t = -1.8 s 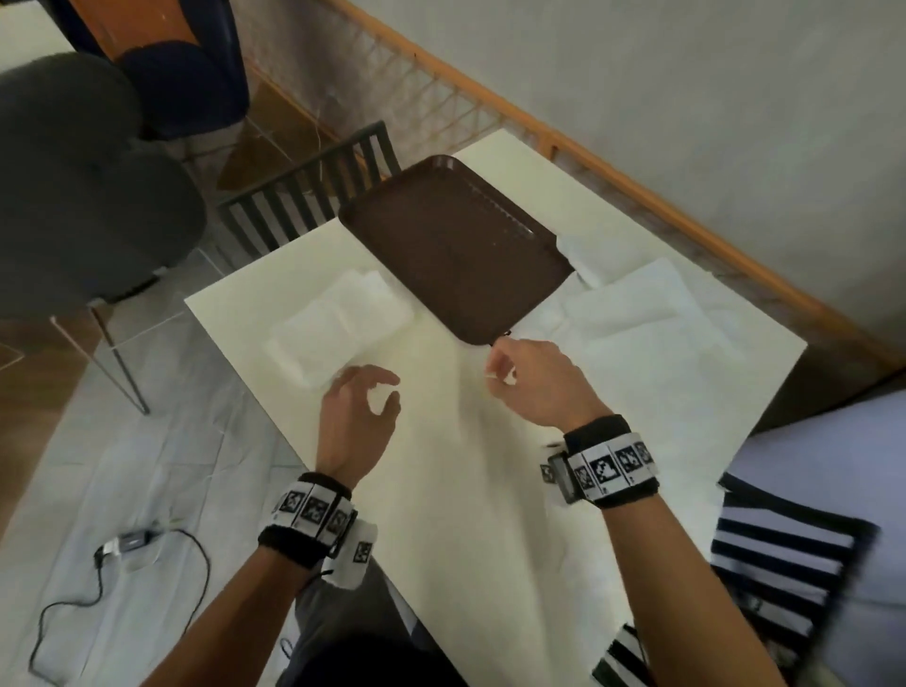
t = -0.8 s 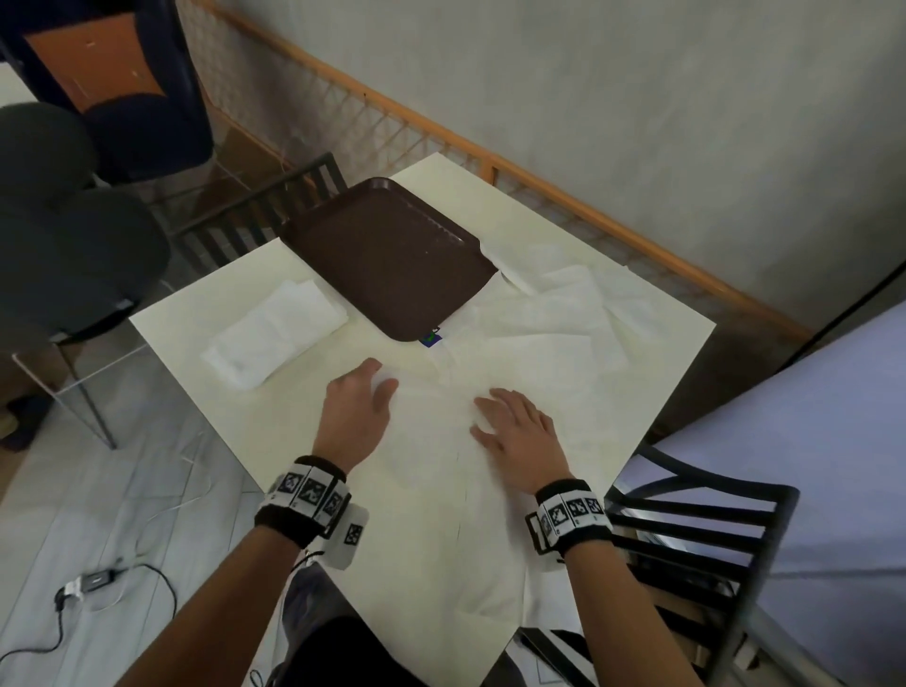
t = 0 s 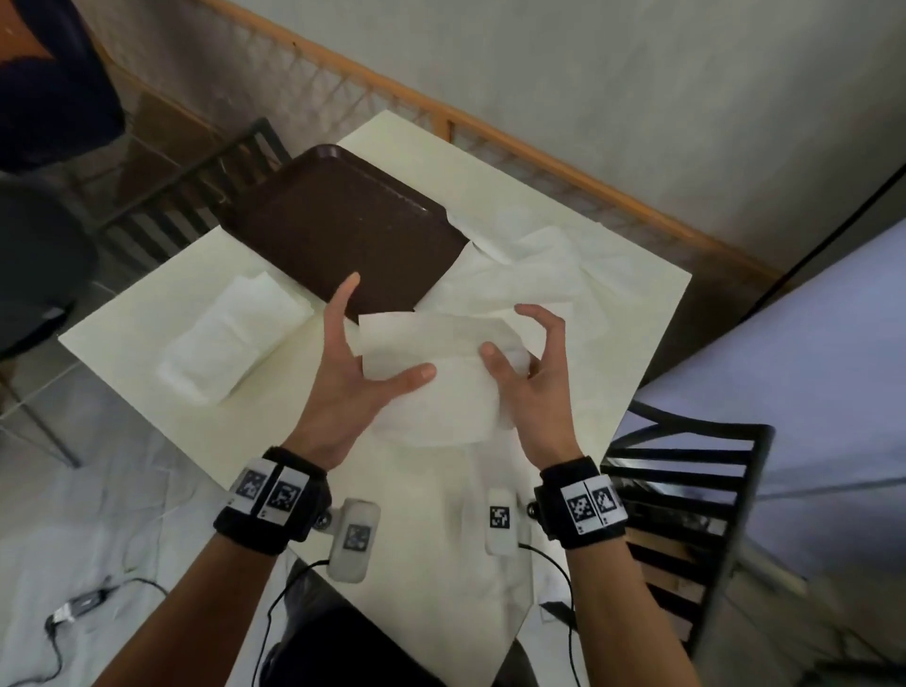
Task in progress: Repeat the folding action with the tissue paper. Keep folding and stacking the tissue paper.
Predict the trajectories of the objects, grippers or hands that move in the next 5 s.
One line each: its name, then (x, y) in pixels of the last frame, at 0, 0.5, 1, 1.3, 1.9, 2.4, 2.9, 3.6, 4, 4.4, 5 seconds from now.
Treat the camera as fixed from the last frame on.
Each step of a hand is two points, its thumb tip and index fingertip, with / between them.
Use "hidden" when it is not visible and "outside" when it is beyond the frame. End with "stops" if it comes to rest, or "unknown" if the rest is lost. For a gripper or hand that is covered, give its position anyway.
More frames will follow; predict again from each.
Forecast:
white tissue sheet: (439, 377) (397, 349) (294, 341) (265, 351) (260, 325) (260, 325) (260, 325) (260, 325) (260, 325) (260, 325) hidden
white tissue sheet: hidden hidden (446, 481) (446, 481) (488, 508) (266, 491) (205, 389) (111, 303) (4, 203) outside outside
left hand: (429, 367)/(375, 285) (333, 344)/(333, 327) (191, 326)/(180, 340) (190, 360)/(179, 344) (351, 441)/(342, 444) (318, 433)/(330, 434) (272, 349)/(264, 353) (269, 306)/(260, 306) (255, 266)/(281, 258) (250, 296)/(259, 286) (233, 300)/(231, 275)
right hand: (488, 346)/(521, 314) (409, 360)/(418, 348) (273, 269)/(292, 256) (269, 294)/(269, 280) (458, 534)/(467, 526) (381, 472)/(384, 464) (342, 395)/(360, 389) (319, 367)/(341, 367) (330, 271)/(327, 271) (315, 277)/(290, 265) (228, 334)/(266, 320)

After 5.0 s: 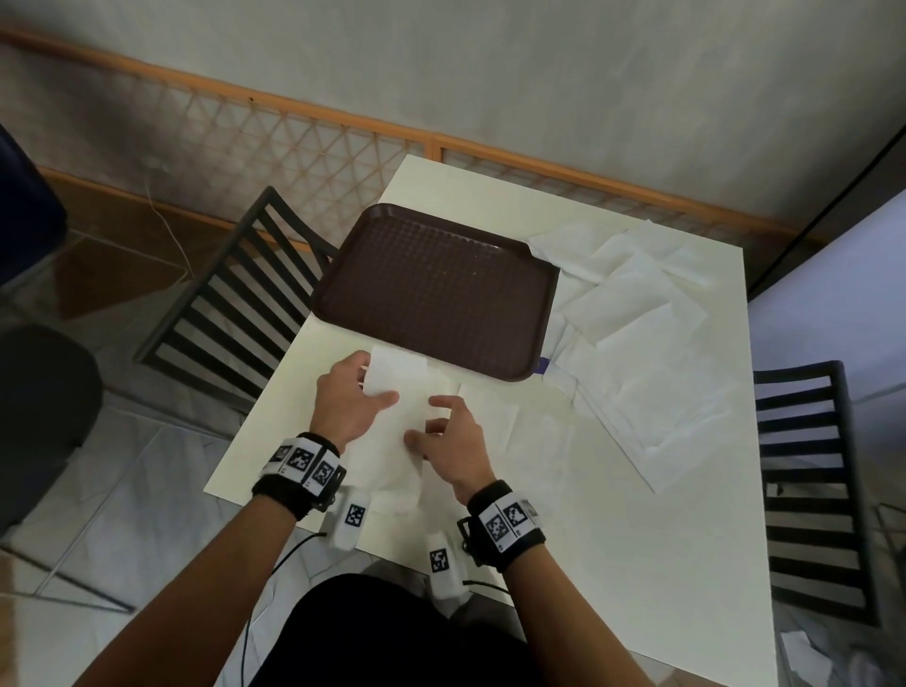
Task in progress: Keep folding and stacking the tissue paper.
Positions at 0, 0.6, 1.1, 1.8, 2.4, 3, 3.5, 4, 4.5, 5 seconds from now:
white tissue sheet: (392, 418) (426, 422) (426, 422) (426, 422) hidden hidden hidden hidden hidden hidden
white tissue sheet: (521, 439) (503, 432) (552, 433) (480, 446) (388, 434) stops
white tissue sheet: hidden hidden hidden hidden hidden (647, 337) (652, 321) (638, 374) (624, 386) (501, 403)
left hand: (399, 396)/(383, 370) (477, 412)/(470, 382) (525, 423)/(513, 342) (436, 440)/(432, 426) (351, 475)/(341, 486) (539, 406)/(533, 400) (625, 340)/(619, 328) (596, 399)/(595, 384) (573, 396)/(566, 379) (448, 432)/(441, 439)
right hand: (406, 431)/(428, 405) (527, 441)/(542, 438) (601, 375)/(614, 378) (516, 440)/(523, 430) (405, 378)/(407, 355) (647, 335)/(660, 328) (671, 305)/(668, 298) (667, 369)/(668, 357) (646, 381)/(650, 359) (533, 356)/(548, 351)

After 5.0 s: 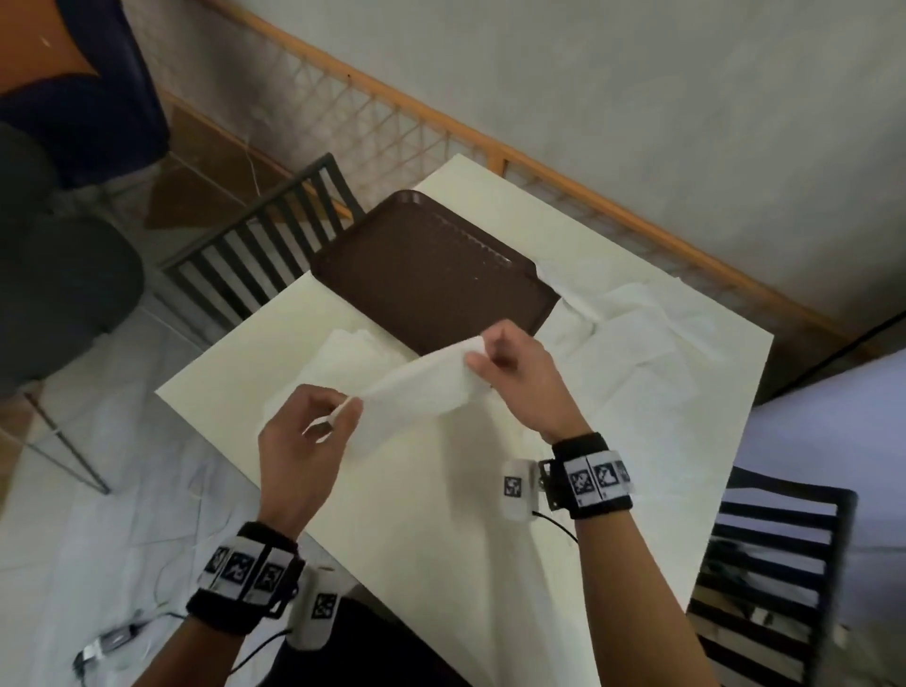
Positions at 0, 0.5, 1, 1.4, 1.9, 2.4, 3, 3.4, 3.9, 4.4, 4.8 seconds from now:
white tissue sheet: (413, 392) (327, 400) (331, 397) (331, 397) (331, 397) (331, 397) (331, 397) (331, 397) hidden hidden hidden
white tissue sheet: hidden hidden (618, 389) (548, 431) (544, 427) (528, 434) (522, 420) (489, 413) (348, 394) (331, 401) (331, 401)
white tissue sheet: hidden hidden hidden hidden hidden hidden hidden hidden hidden (485, 432) (509, 435)
left hand: (355, 403)/(346, 407) (291, 438)/(289, 420) (503, 422)/(507, 411) (511, 447)/(509, 413) (466, 414)/(481, 411) (480, 414)/(469, 393) (476, 406)/(474, 383) (425, 427)/(416, 417) (298, 414)/(287, 400) (401, 439)/(393, 425) (487, 431)/(436, 382)
right hand: (469, 361)/(485, 360) (373, 359)/(376, 341) (625, 383)/(648, 367) (585, 436)/(600, 449) (600, 437)/(613, 464) (591, 421)/(606, 449) (568, 427)/(605, 389) (514, 462)/(524, 450) (386, 352)/(396, 313) (483, 370)/(506, 359) (524, 385)/(547, 390)

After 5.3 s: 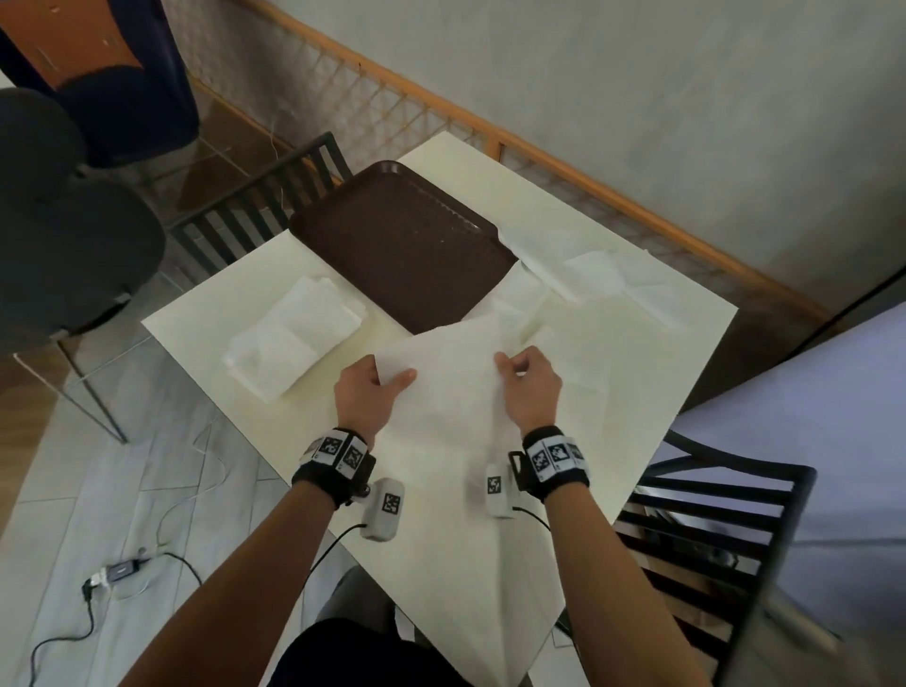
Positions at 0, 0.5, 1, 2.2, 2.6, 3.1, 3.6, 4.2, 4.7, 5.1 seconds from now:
white tissue sheet: (446, 380) (410, 358) (353, 386) (233, 303) (229, 289) (229, 289) (229, 289) (229, 289) hidden hidden
white tissue sheet: hidden hidden hidden (428, 352) (390, 345) (386, 335) (346, 322) (275, 322) (169, 261) (101, 239)
left hand: (416, 370)/(399, 381) (395, 362)/(354, 330) (371, 390)/(359, 378) (276, 340)/(264, 310) (310, 354)/(302, 330) (387, 354)/(382, 337) (366, 346)/(365, 325) (319, 352)/(309, 345) (234, 332)/(247, 326) (260, 373)/(259, 353)
right hand: (501, 354)/(511, 375) (488, 320)/(511, 325) (418, 350)/(420, 381) (328, 316)/(328, 302) (420, 313)/(433, 304) (423, 306)/(430, 325) (441, 306)/(470, 283) (399, 365)/(405, 355) (346, 305)/(344, 282) (371, 303)/(371, 289)

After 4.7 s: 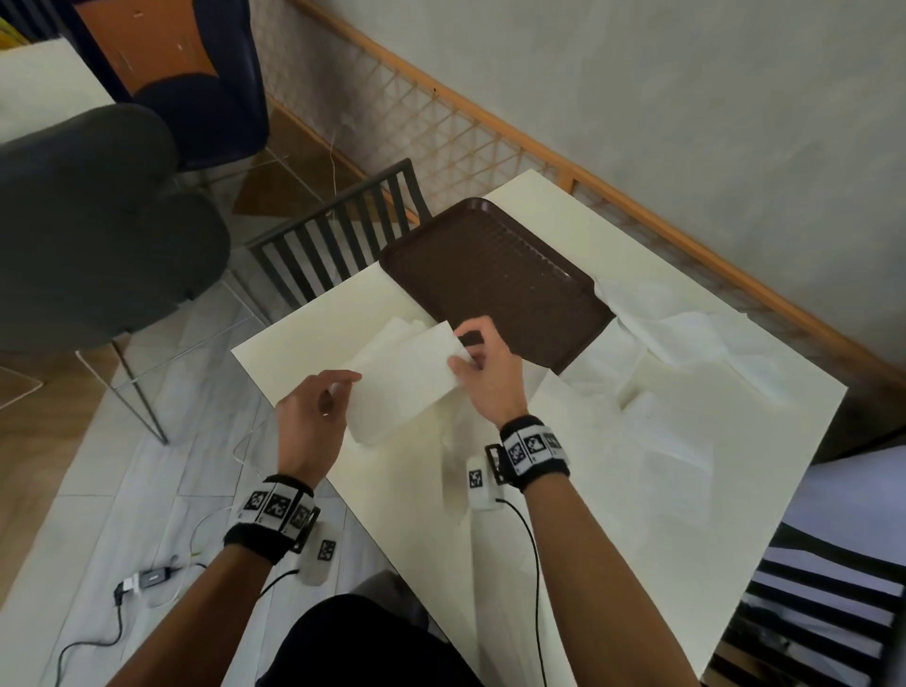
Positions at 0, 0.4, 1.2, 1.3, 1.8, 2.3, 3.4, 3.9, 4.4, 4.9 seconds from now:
white tissue sheet: hidden hidden (534, 403) (529, 404) (492, 417) (458, 406) (386, 376) (393, 392) stops
white tissue sheet: hidden hidden hidden hidden hidden hidden hidden (545, 461) (577, 471) (612, 447)
left hand: (343, 384)/(357, 379) (356, 422)/(356, 402) (440, 378)/(447, 347) (443, 363)/(443, 329) (459, 398)/(454, 362) (419, 407)/(410, 389) (361, 417)/(354, 396) (530, 490)/(510, 452) (550, 452)/(537, 455) (612, 443)/(598, 426)
right hand: (454, 362)/(457, 339) (474, 358)/(474, 342) (600, 362)/(619, 385) (607, 367)/(623, 396) (532, 420)/(552, 382) (501, 418)/(511, 401) (427, 359)/(432, 334) (574, 429)/(579, 420) (611, 435)/(638, 440) (649, 374)/(659, 375)

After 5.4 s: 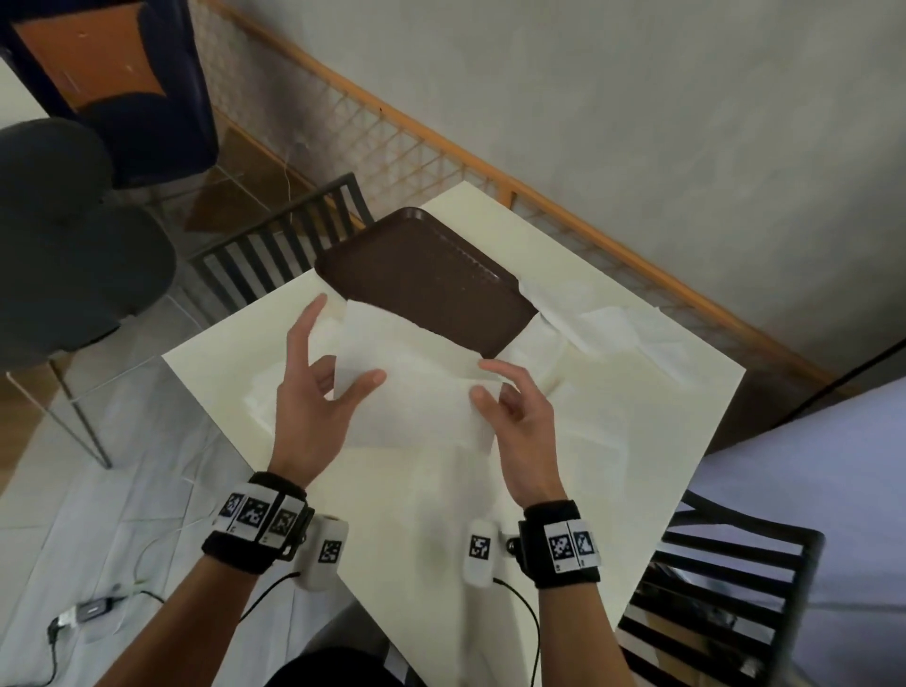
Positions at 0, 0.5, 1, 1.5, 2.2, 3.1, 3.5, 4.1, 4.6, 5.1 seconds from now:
white tissue sheet: (411, 382) (356, 425) (324, 385) (316, 373) (316, 373) (316, 373) (316, 373) hidden hidden hidden
white tissue sheet: hidden hidden hidden (451, 449) (500, 452) (408, 429) (356, 400) (321, 382) stops
left hand: (382, 373)/(334, 311) (298, 427)/(288, 419) (265, 398)/(262, 391) (410, 450)/(402, 446) (441, 421)/(434, 425) (374, 425)/(370, 410) (307, 396)/(304, 410) (295, 405)/(278, 391) (462, 453)/(437, 440) (459, 476)/(436, 447)
right hand: (478, 393)/(486, 366) (401, 423)/(402, 410) (362, 344)/(365, 325) (483, 413)/(495, 398) (564, 420)/(580, 439) (450, 426)/(460, 414) (402, 375)/(418, 357) (398, 366)/(401, 360) (528, 437)/(550, 434) (565, 437)/(571, 449)

